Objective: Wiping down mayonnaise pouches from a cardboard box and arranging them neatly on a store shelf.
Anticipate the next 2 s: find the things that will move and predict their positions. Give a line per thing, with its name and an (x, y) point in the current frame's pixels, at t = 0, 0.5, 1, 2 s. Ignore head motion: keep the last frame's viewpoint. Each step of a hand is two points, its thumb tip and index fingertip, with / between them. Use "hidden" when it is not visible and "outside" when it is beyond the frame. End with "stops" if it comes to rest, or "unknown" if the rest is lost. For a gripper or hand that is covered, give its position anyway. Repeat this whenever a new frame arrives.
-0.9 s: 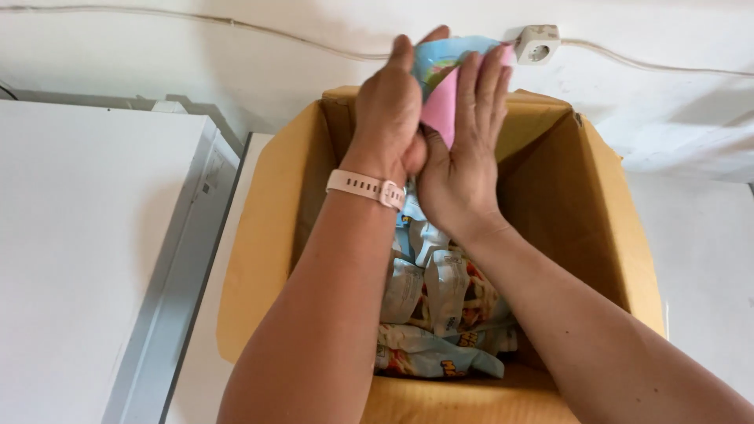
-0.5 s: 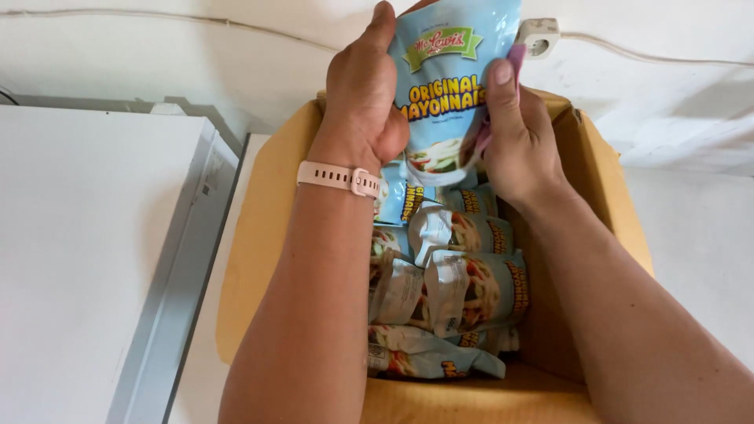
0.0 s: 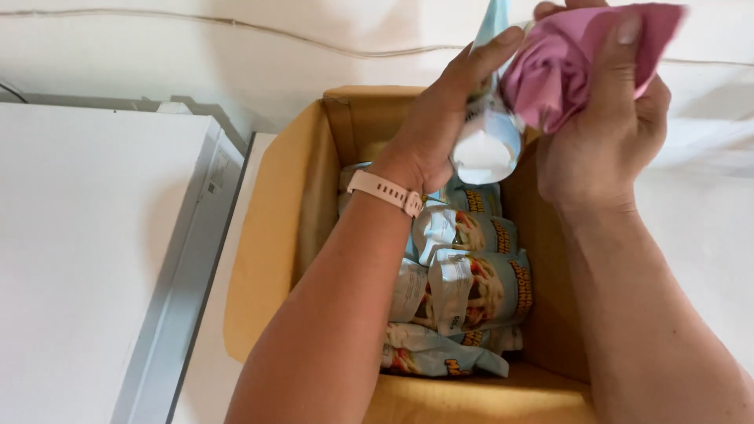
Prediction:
light blue mayonnaise pouch: (488, 106) (492, 138) (491, 126) (463, 137)
pink cleaning cloth: (577, 59) (525, 47) (501, 38) (493, 65)
left hand: (504, 62)/(499, 37) (489, 82)/(522, 94) (467, 59)/(503, 68) (433, 35)/(491, 68)
right hand: (642, 39)/(580, 26) (530, 73)/(518, 21) (560, 70)/(522, 24) (490, 136)/(451, 77)

